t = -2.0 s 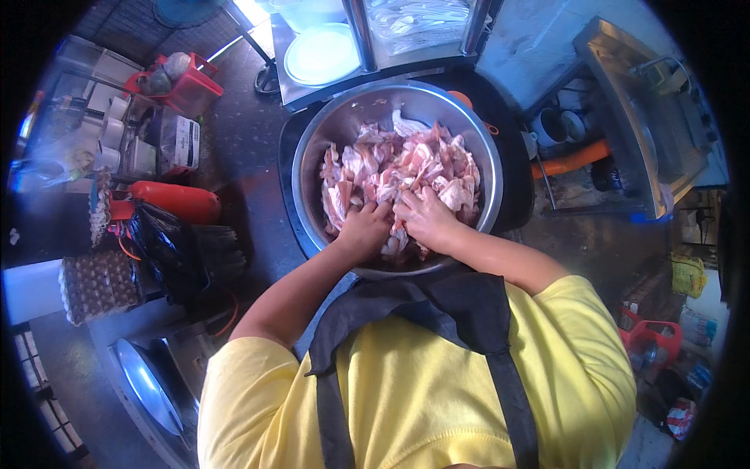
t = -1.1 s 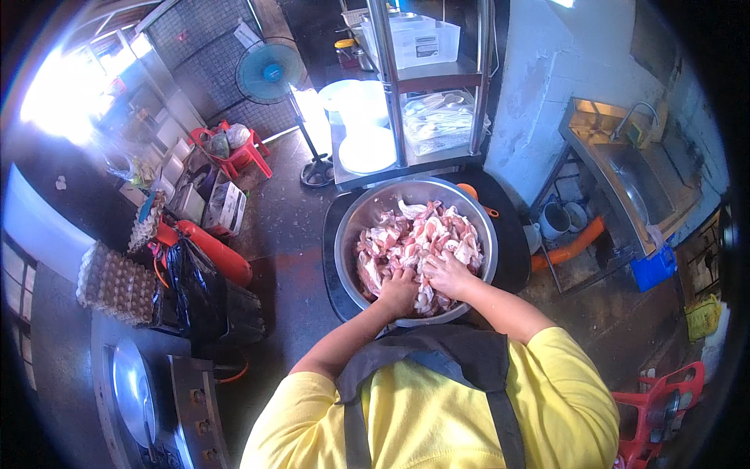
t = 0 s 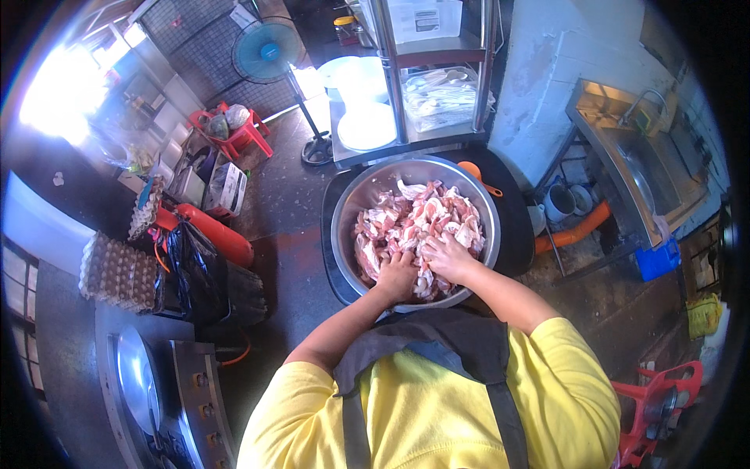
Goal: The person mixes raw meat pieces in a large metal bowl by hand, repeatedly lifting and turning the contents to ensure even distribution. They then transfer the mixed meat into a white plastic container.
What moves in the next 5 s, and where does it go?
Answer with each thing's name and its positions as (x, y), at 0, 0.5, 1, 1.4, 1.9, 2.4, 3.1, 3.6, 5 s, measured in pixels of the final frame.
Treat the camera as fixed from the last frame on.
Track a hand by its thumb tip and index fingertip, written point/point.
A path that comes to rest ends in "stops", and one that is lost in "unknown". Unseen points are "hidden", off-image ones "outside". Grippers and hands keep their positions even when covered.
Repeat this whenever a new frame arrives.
left hand: (409, 288)/(412, 274) (446, 291)/(438, 277) (396, 180)/(394, 193) (403, 179)/(415, 201) (398, 227)/(411, 212) (398, 270)/(399, 264) (385, 260)/(401, 223) (395, 239)/(400, 216) (384, 206)/(379, 206)
right hand: (436, 266)/(434, 261) (440, 258)/(430, 251) (464, 203)/(458, 211) (451, 188)/(440, 196) (431, 228)/(430, 214) (429, 272)/(419, 261) (444, 252)/(430, 231) (434, 248)/(425, 230) (452, 204)/(462, 192)

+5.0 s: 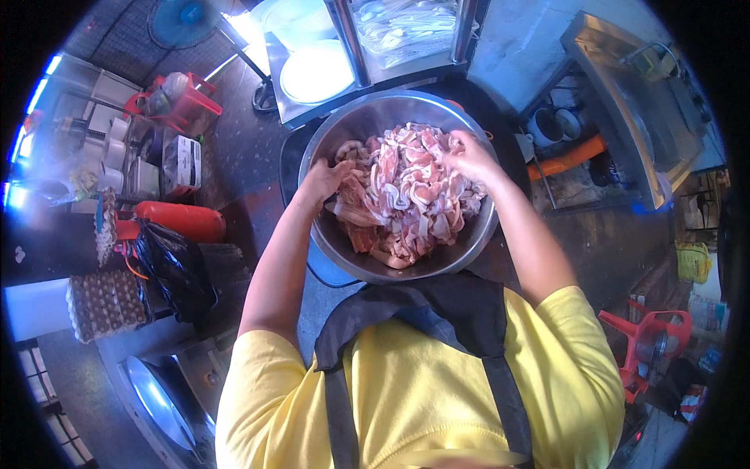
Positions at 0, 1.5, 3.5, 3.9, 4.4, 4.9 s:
pile of raw meat pieces: (405, 191) (409, 193) (403, 194) (406, 196) (405, 201) (404, 206)
left hand: (355, 168)/(349, 165) (394, 234)/(394, 217) (367, 146)/(362, 141) (385, 129)/(394, 154) (399, 215)/(404, 186) (394, 251)/(404, 234)
right hand: (438, 160)/(448, 140) (427, 220)/(421, 214) (431, 146)/(437, 142) (417, 120)/(413, 139) (434, 206)/(414, 170) (427, 233)/(417, 223)

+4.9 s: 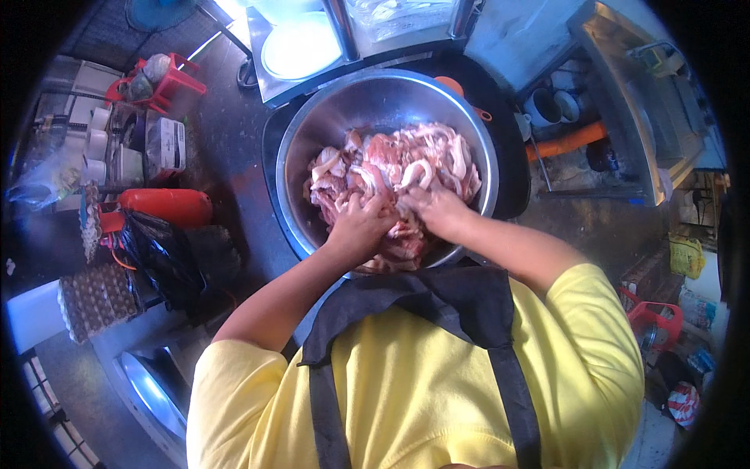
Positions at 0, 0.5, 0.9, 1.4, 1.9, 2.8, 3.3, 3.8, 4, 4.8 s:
pile of raw meat pieces: (393, 188) (382, 157) (408, 168) (398, 177) (392, 167) (391, 164) (397, 176) (399, 170) (396, 174) (398, 165)
large metal bowl: (388, 174) (378, 158) (396, 167) stops
left hand: (382, 235)/(392, 218) (430, 201)/(419, 169) (402, 98)/(395, 92) (379, 100)/(392, 126) (377, 129)/(385, 130) (374, 215)/(367, 187) (375, 159)/(373, 129) (342, 124)/(351, 142) (352, 125)/(371, 141) (375, 187)/(382, 164)
right hand: (417, 216)/(407, 205) (416, 147)/(407, 148) (489, 185)/(465, 188) (456, 122)/(440, 133) (413, 135)/(407, 118) (406, 184)/(403, 172) (402, 151)/(399, 127) (440, 121)/(436, 135) (418, 118)/(414, 124) (428, 157)/(417, 111)

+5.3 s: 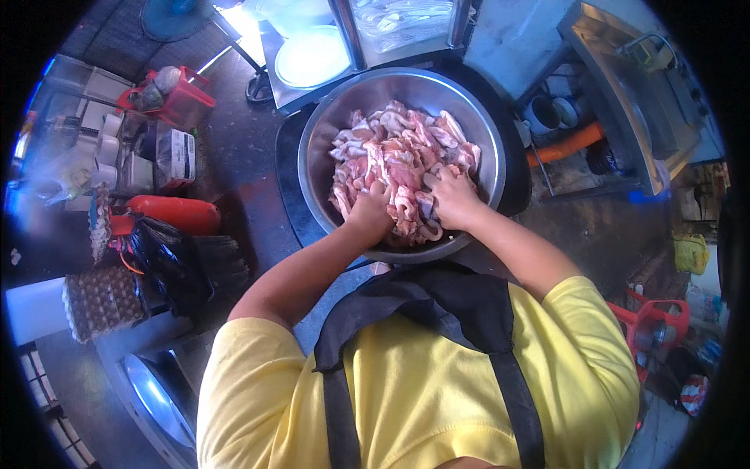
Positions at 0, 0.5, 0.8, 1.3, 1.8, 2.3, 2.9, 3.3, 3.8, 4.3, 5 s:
pile of raw meat pieces: (402, 171) (402, 174) (403, 172) (407, 172) (411, 181) (406, 177) (407, 175) (417, 163) (410, 175) (409, 176) (418, 177)
left hand: (385, 216)/(384, 207) (358, 192)/(361, 160) (368, 192)/(369, 161) (384, 141)/(385, 131) (365, 127)/(366, 112) (368, 209)/(374, 184) (378, 189)/(376, 184) (418, 129)/(405, 100) (359, 119)/(356, 124) (382, 116)/(396, 125) (392, 226)/(411, 213)
right hand: (443, 215)/(431, 198) (435, 170)/(423, 157) (424, 182)/(412, 160) (414, 131)/(410, 117) (454, 120)/(445, 102) (436, 197)/(424, 187) (421, 188)/(423, 185) (425, 148)/(417, 104) (445, 131)/(450, 129) (414, 111)/(414, 130) (434, 205)/(419, 200)

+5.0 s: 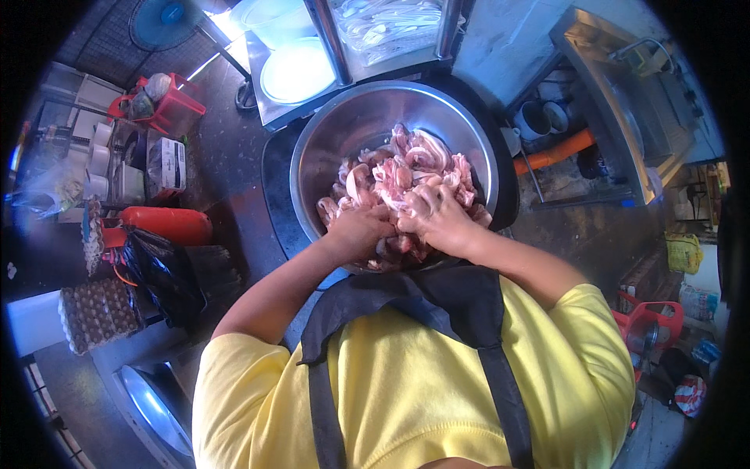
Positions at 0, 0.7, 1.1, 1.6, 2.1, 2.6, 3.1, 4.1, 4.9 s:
pile of raw meat pieces: (403, 197) (378, 185) (393, 201) (393, 201) (388, 207) (387, 190) (389, 195) (389, 179) (398, 200)
large metal bowl: (394, 181) (381, 191) (390, 200) (383, 190) stops
left hand: (378, 246)/(397, 232) (447, 222)/(435, 210) (358, 153)/(348, 152) (348, 140)/(374, 148) (359, 224)/(365, 188) (362, 221)/(374, 209) (360, 208)/(367, 190) (370, 231)/(380, 196) (404, 180)/(393, 146)
right hand: (419, 226)/(404, 221) (412, 204)/(404, 206) (448, 158)/(446, 165) (406, 155)/(397, 166) (416, 233)/(412, 203) (396, 204)/(381, 195) (400, 188)/(387, 173) (434, 224)/(418, 189) (409, 169)/(407, 147)

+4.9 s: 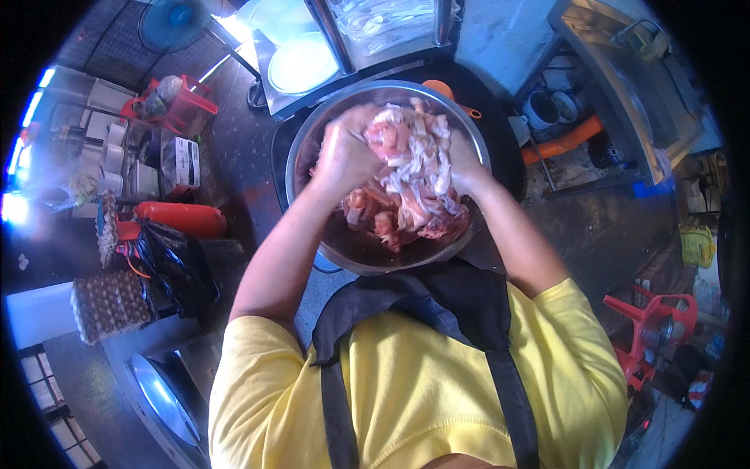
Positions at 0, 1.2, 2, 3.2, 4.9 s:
pile of raw meat pieces: (401, 174) (390, 151) (392, 171) stops
left hand: (404, 151)/(393, 118) (376, 195)/(380, 167) (404, 200)/(397, 181) (345, 124)/(370, 144) (360, 151)/(364, 115)
right hand: (412, 145)/(410, 125) (423, 165)/(435, 148) (422, 179)/(414, 175) (410, 110)/(403, 134) (432, 132)/(415, 105)

